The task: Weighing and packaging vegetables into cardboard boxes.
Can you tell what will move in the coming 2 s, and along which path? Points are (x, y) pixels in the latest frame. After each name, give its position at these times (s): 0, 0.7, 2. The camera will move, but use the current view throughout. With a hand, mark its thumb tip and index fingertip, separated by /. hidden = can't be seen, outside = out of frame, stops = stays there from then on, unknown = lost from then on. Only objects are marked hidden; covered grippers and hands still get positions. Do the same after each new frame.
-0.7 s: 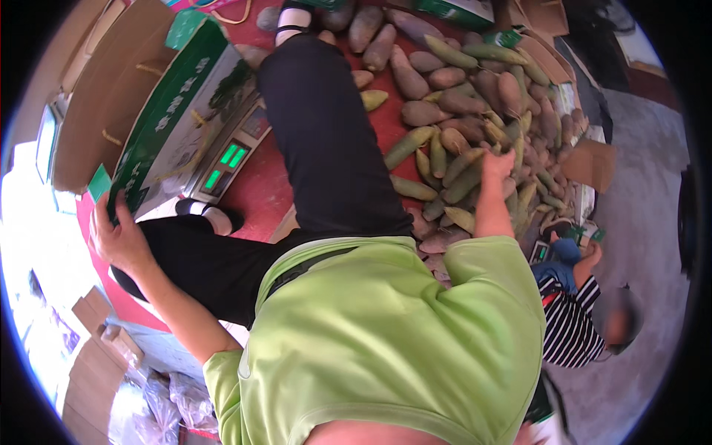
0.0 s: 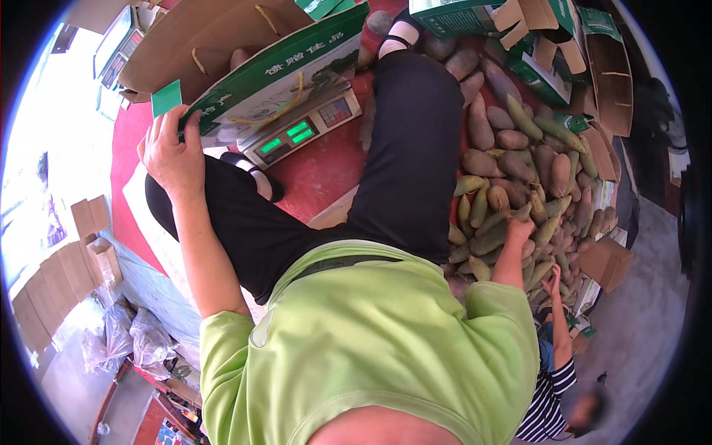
long green radish: (493, 236) (514, 23) hidden
right hand: (509, 217)/(525, 218) (545, 38)/(583, 26) (493, 224)/(501, 222)

